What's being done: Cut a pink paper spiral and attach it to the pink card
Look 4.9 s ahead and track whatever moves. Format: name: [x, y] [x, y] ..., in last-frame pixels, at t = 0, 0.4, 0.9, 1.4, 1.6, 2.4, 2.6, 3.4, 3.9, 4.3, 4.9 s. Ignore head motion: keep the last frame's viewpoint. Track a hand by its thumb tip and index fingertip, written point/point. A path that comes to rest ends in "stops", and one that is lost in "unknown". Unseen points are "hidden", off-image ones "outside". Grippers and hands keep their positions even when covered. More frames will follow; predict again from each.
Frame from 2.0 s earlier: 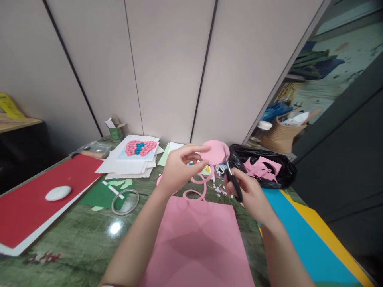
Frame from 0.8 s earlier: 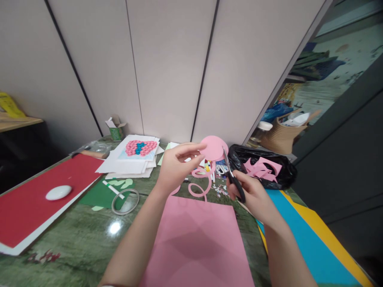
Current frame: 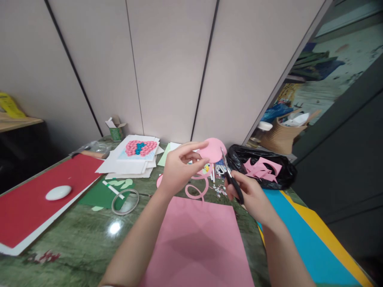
left hand: [208, 160]/[208, 144] [208, 161]/[209, 146] [207, 160]/[205, 140] [208, 160]/[205, 141] [206, 158]/[204, 141] [208, 163]/[208, 147] [208, 163]/[209, 147] [205, 158]/[205, 148] [200, 153]/[199, 145] [206, 156]/[204, 142] [208, 159]/[210, 146]

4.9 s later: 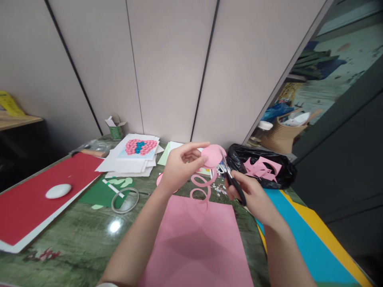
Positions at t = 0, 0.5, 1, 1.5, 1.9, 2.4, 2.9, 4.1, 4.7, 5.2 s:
left hand: [207, 158]/[209, 145] [206, 159]/[208, 147] [205, 157]/[207, 144] [206, 154]/[203, 142] [209, 158]/[207, 145] [207, 156]/[205, 143] [202, 152]/[201, 143] [208, 158]/[209, 143] [206, 156]/[205, 143] [203, 153]/[202, 141]

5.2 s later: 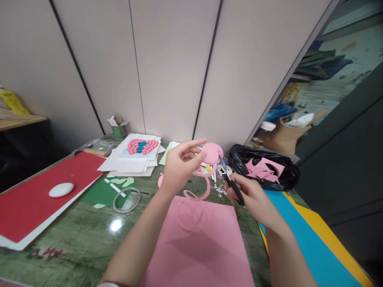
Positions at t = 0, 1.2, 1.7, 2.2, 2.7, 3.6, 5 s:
left hand: [206, 154]/[205, 142] [212, 159]/[214, 144] [209, 155]/[209, 141] [203, 152]/[203, 140] [210, 155]/[208, 143] [212, 159]/[214, 146] [211, 156]/[205, 146]

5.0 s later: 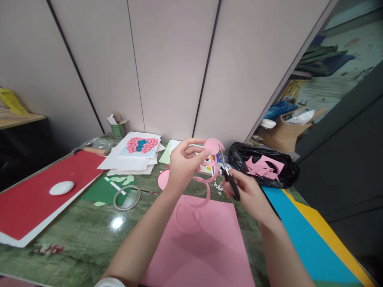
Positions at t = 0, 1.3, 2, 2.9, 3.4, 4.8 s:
left hand: [211, 153]/[205, 143] [208, 154]/[210, 144] [208, 154]/[210, 142] [213, 156]/[213, 147] stops

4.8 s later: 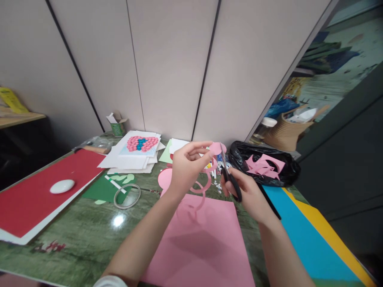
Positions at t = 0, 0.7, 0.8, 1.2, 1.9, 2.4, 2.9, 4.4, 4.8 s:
pink paper spiral: [215, 155] [214, 156] [214, 157] [213, 159] [209, 168] [207, 172] [203, 160] [200, 219] [200, 219]
black-handled scissors: [228, 175] [231, 177] [231, 178] [233, 180] [238, 190] [242, 194] [241, 186] [243, 220] [243, 220]
left hand: [213, 153]/[211, 145] [210, 154]/[212, 145] [210, 154]/[212, 146] [209, 156]/[214, 148] [205, 166]/[215, 160] [205, 167]/[218, 164] [201, 151]/[205, 145] [194, 222]/[199, 225] [197, 223]/[201, 224]
right hand: [222, 180]/[226, 187] [225, 184]/[232, 190] [225, 184]/[233, 191] [229, 185]/[238, 194] [238, 193]/[250, 203] [237, 196]/[253, 202] [239, 191]/[246, 196] [207, 224]/[206, 218] [206, 222]/[207, 223]

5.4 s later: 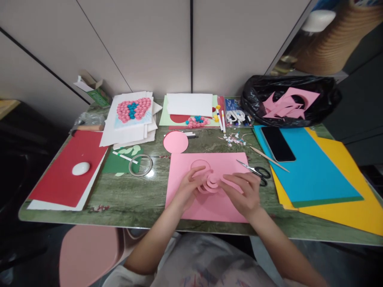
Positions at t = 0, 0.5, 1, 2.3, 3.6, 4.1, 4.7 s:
left hand: [207, 177]/[205, 168] [210, 186]/[208, 170] [208, 184]/[209, 172] [209, 174]/[209, 168] [201, 188]/[204, 176] [193, 180]/[196, 169] [179, 150]/[180, 146]
right hand: [223, 185]/[218, 185] [215, 184]/[210, 172] [213, 186]/[214, 184] [218, 175]/[218, 173] [229, 173]/[225, 163] [222, 186]/[217, 173] [227, 184]/[224, 175]

